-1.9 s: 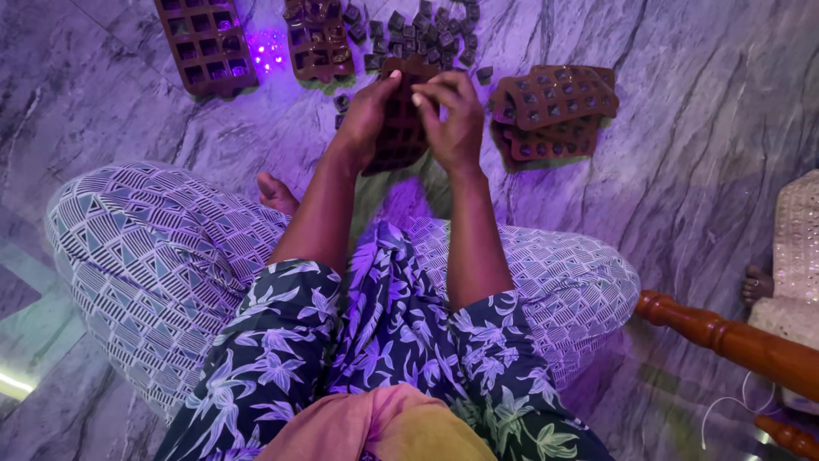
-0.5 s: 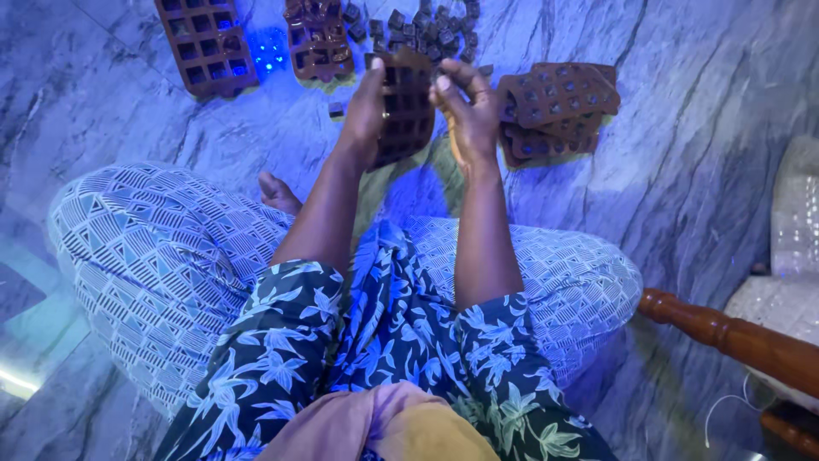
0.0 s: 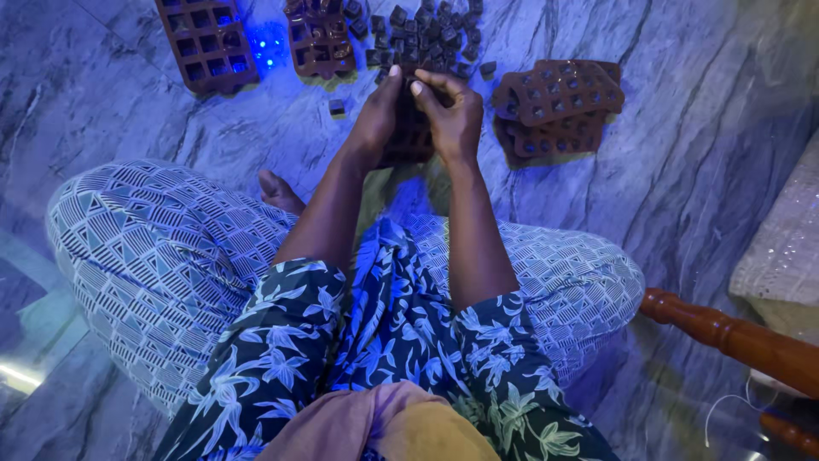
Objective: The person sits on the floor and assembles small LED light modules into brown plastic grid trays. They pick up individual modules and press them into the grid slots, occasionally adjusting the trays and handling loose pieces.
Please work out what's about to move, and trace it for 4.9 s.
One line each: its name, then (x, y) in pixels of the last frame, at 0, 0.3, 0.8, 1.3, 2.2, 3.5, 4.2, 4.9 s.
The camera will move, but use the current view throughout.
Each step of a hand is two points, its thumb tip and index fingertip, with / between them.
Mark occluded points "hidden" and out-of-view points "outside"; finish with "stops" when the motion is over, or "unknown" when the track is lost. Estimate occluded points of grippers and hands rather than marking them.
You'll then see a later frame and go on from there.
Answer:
brown plastic grid tray: (409, 120) (411, 122) (409, 118) (406, 119) (403, 124) (395, 134) stops
small dark cube module: (488, 69) (488, 69) hidden hidden (422, 118) hidden hidden hidden
small dark cube module: hidden hidden hidden hidden hidden (434, 96) (422, 108) hidden
left hand: (394, 68)/(420, 78) (398, 74)/(422, 80) (391, 83)/(403, 78) (402, 81)/(402, 75) (409, 107)/(402, 87) (401, 122)/(392, 100) (400, 118)/(396, 95) (394, 94)/(401, 96)
right hand: (416, 87)/(420, 74) (417, 89)/(425, 85) (493, 77)/(498, 49) (494, 89)/(493, 87) (412, 135)/(416, 109) (433, 110)/(437, 80) (418, 110)/(419, 108) (466, 108)/(469, 88)

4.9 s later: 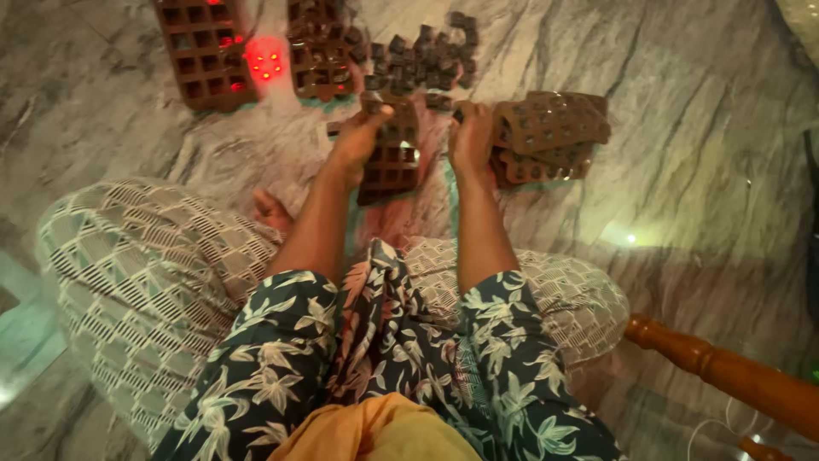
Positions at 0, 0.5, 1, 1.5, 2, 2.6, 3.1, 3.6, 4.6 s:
small dark cube module: (458, 115) (397, 126) hidden hidden hidden hidden hidden hidden hidden
small dark cube module: hidden hidden hidden hidden (456, 119) (419, 147) (414, 152) hidden hidden
small dark cube module: hidden hidden hidden hidden (431, 97) (431, 97) (431, 97) (431, 97) (406, 145)
left hand: (388, 113)/(394, 115) (370, 87)/(403, 101) (378, 99)/(408, 124) (369, 96)/(399, 114) (398, 127)/(407, 121) (380, 157)/(360, 127) (366, 146)/(363, 125) (366, 147)/(365, 126) (371, 149)/(367, 132)
right hand: (456, 127)/(459, 109) (390, 133)/(398, 111) (395, 144)/(396, 121) (410, 123)/(407, 108) (450, 123)/(459, 110) (414, 158)/(417, 140) (409, 164)/(410, 147) (429, 138)/(426, 128) (404, 148)/(409, 139)

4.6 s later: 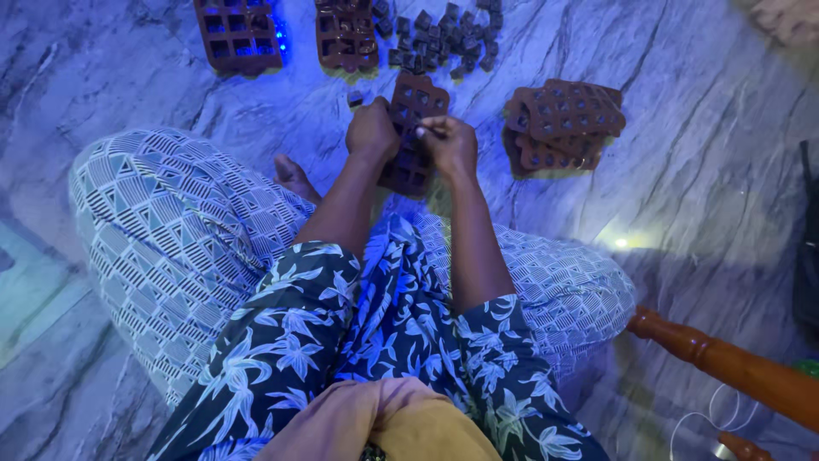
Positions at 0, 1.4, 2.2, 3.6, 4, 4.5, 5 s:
small dark cube module: (354, 99) (354, 99) (354, 99) hidden hidden (406, 140) hidden
small dark cube module: hidden hidden (443, 122) (478, 132) (452, 138) (417, 145) hidden
left hand: (389, 129)/(387, 111) (398, 131)/(385, 114) (386, 113)/(375, 110) (359, 103)/(356, 95) (392, 124)/(378, 119) (401, 146)/(397, 132) (392, 149)/(388, 141)
right hand: (422, 132)/(427, 123) (418, 127)/(426, 120) (427, 120)/(434, 112) (468, 117)/(468, 106) (435, 133)/(432, 125) (416, 141)/(412, 135) (402, 156)/(408, 141)

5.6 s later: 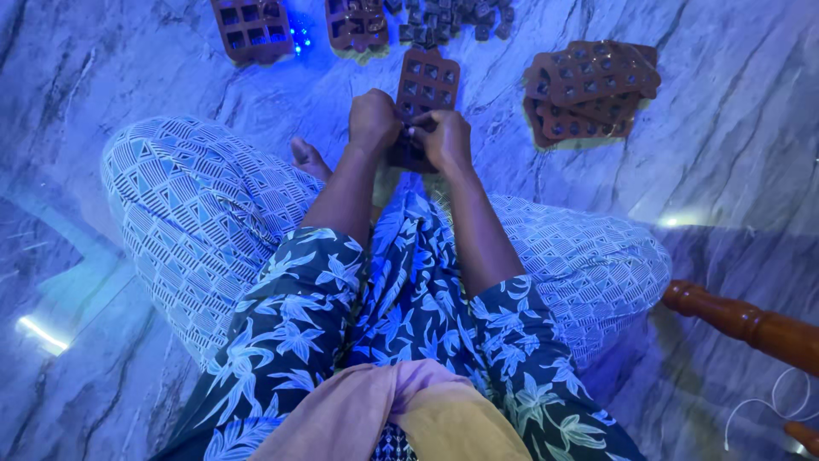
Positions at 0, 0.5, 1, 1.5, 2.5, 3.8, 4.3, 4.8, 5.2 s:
left hand: (392, 119)/(388, 114) (394, 116)/(381, 100) (396, 113)/(389, 104) (415, 130)/(390, 103) (418, 130)/(393, 100) (415, 134)/(398, 99) stops
right hand: (412, 133)/(416, 121) (430, 101)/(430, 101) (440, 28)/(451, 18) (431, 129)/(438, 128) (433, 131)/(440, 131) (444, 130)/(460, 127) (447, 133)/(459, 133) (449, 145)/(458, 132) (450, 140)/(458, 133)

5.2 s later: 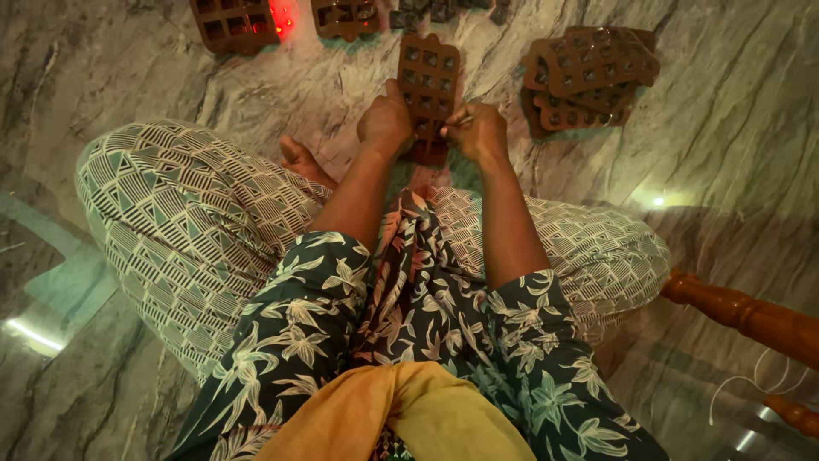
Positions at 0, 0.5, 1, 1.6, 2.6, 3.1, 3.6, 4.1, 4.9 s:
left hand: (409, 129)/(392, 92) (412, 130)/(389, 90) (416, 128)/(393, 92) (406, 119)/(394, 92) (401, 129)/(391, 98) (398, 121)/(392, 100) (398, 121)/(390, 103) (443, 161)/(447, 178) (437, 154)/(446, 165)
right hand: (444, 133)/(453, 126) (443, 129)/(453, 126) (444, 126)/(455, 119) (489, 39)/(493, 19) (448, 138)/(457, 137) (444, 145)/(459, 143) (445, 143)/(452, 146) (452, 146)/(462, 148) (465, 64)/(478, 29)

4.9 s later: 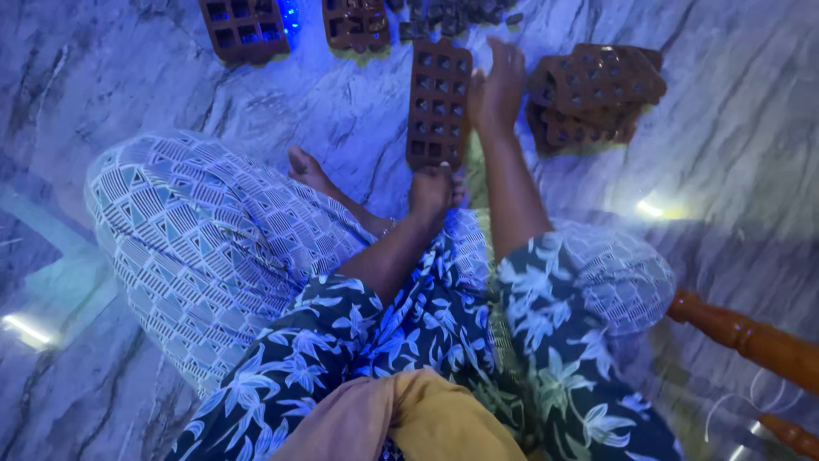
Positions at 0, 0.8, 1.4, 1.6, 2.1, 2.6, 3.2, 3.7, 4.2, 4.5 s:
small dark cube module: hidden (472, 104) (445, 143) (441, 145) (441, 149) (441, 148) (441, 148) hidden hidden hidden
left hand: (446, 163)/(454, 174) (423, 154)/(425, 163) (427, 156)/(428, 163) (426, 155)/(429, 162) (426, 158)/(428, 166) (420, 159)/(425, 165) (413, 153)/(415, 155) (406, 154)/(413, 154) stops
right hand: (477, 74)/(492, 41) (464, 108)/(479, 99) (448, 145)/(445, 131) (443, 158)/(441, 139) (441, 151)/(442, 140) (494, 89)/(503, 62) (509, 68)/(512, 55) (432, 149)/(427, 130) (429, 142)/(429, 130) (452, 118)/(453, 114)

